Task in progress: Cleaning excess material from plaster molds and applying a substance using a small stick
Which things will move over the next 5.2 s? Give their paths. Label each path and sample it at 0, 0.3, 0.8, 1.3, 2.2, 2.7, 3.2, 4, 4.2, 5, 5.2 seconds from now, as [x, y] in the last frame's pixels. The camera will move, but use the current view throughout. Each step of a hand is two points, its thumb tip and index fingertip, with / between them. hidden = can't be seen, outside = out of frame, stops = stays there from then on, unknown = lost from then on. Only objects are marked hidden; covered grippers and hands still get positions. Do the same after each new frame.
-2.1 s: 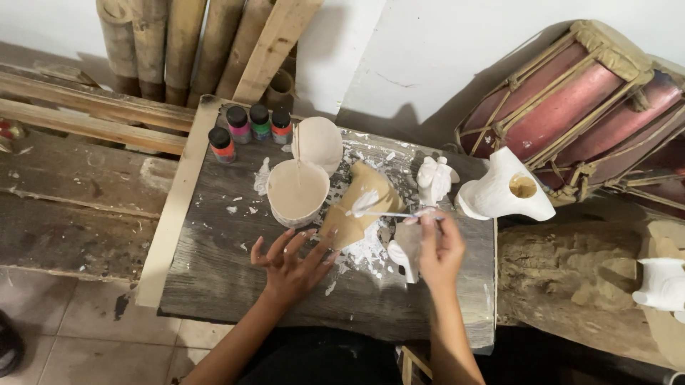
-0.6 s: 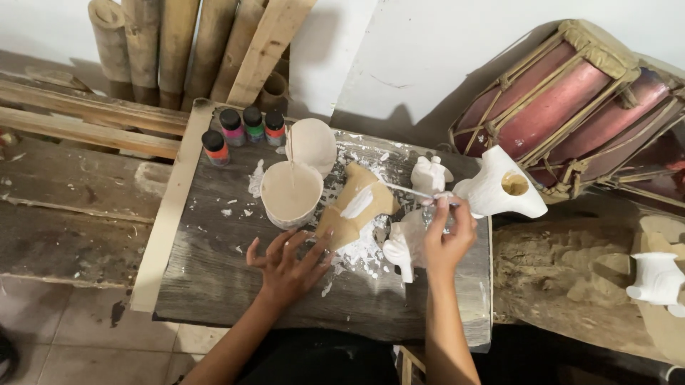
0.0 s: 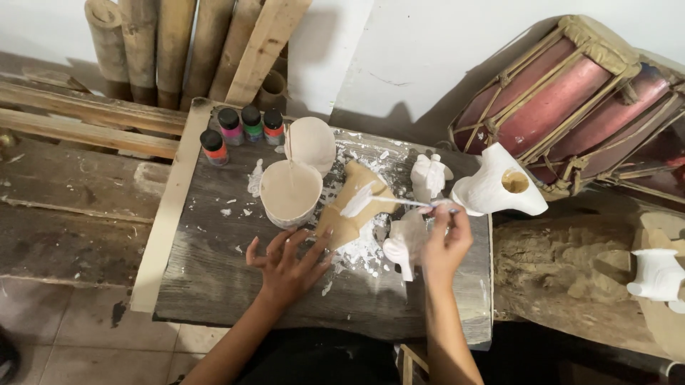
thin white paintbrush: [407, 202] [404, 210] [401, 199] [340, 188] [377, 187] [395, 202] [371, 228] [376, 230] [393, 211] [392, 217] [399, 218]
right hand: [444, 206]/[435, 209] [417, 218]/[416, 224] [431, 204]/[424, 210] [359, 192]/[352, 188] [426, 178]/[416, 180] [424, 207]/[417, 208] [388, 240]/[384, 241] [390, 235]/[388, 236] [413, 216]/[407, 223] [421, 223]/[416, 228] [433, 223]/[426, 227]

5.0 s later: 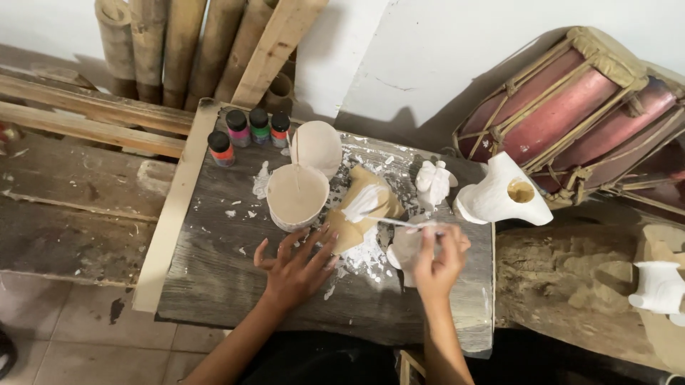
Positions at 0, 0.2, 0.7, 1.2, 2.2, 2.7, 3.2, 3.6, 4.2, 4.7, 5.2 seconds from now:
thin white paintbrush: [398, 222] [405, 223] [398, 209] [388, 211] [390, 217] [380, 233] [418, 188] [382, 204] [291, 191] [385, 193] [402, 217]
right hand: [427, 229]/[422, 234] [439, 229]/[432, 234] [409, 211]/[404, 216] [415, 211]/[408, 210] [415, 225]/[408, 226] [398, 238]/[394, 243] [443, 189]/[440, 196] [404, 208]/[400, 211] [290, 194]/[291, 200] [431, 184]/[419, 184] [436, 211]/[429, 213]

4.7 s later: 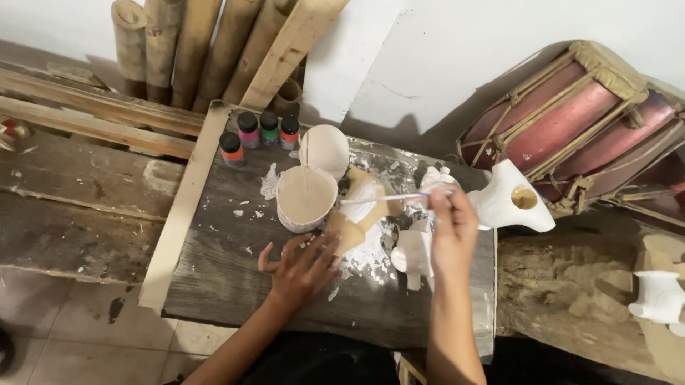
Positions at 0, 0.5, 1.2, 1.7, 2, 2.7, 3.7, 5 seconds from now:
thin white paintbrush: [391, 198] [406, 222] [410, 224] [412, 222] [420, 215] [392, 243] [398, 237] [403, 235]
right hand: [435, 190]/[424, 190] [439, 217]/[432, 218] [438, 222]/[433, 224] [445, 219]/[439, 221] [451, 221]/[444, 222] [413, 247]/[405, 252] [417, 239]/[408, 237] [424, 236]/[416, 239]

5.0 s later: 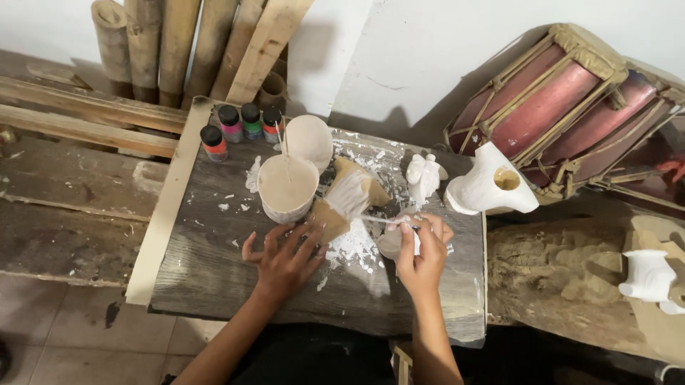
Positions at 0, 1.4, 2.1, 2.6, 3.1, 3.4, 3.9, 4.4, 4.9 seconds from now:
thin white paintbrush: [385, 221] [299, 186] [300, 179] [401, 191] [406, 191] [394, 210] [405, 198] [385, 209] [404, 181]
tan wooden puppet torso, partly painted white: [345, 198] [319, 223] [322, 215] [338, 200] [343, 197] stops
left hand: [325, 250]/[325, 232] [318, 260]/[313, 242] [321, 256]/[315, 235] [323, 255]/[316, 236] [329, 247]/[323, 234] [328, 246]/[327, 226] stops
right hand: [406, 222]/[399, 225] [306, 190]/[301, 187] [310, 179]/[306, 174] [441, 188]/[433, 189] [441, 195]/[432, 194] [412, 221]/[406, 219] [438, 200]/[427, 203] [398, 214]/[389, 215] [436, 175]/[427, 180]

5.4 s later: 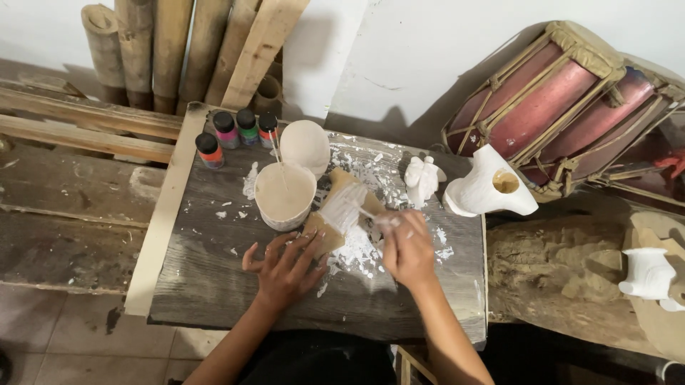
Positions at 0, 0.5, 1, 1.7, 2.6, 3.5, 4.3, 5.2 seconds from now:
thin white paintbrush: [375, 217] [393, 193] [402, 202] [395, 220] [387, 230] [298, 182] [285, 195] [395, 205]
left hand: [327, 254]/[325, 234] [326, 254]/[325, 235] [329, 252]/[326, 233] [329, 251]/[326, 231] [327, 254]/[321, 236] [297, 223]/[238, 195] [297, 222]/[242, 198] [305, 231]/[247, 204]
right hand: [387, 223]/[383, 221] [409, 198]/[404, 205] [432, 201]/[422, 201] [414, 223]/[413, 231] [409, 241]/[404, 247] [308, 184]/[307, 181] [285, 196]/[279, 191] [430, 201]/[432, 198]

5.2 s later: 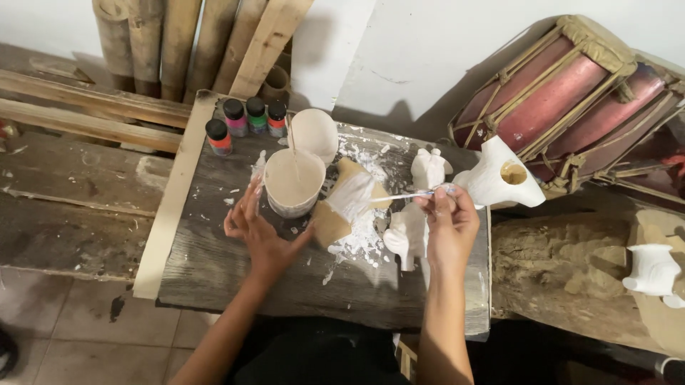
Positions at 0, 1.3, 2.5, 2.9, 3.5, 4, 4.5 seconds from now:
left hand: [314, 220]/[259, 190] [326, 229]/[276, 203] stops
right hand: [440, 192]/[443, 189] [430, 197]/[429, 196] [439, 195]/[437, 196] [439, 199]/[437, 197] [435, 200]/[433, 195] [453, 194]/[451, 193] [442, 196]/[440, 194]

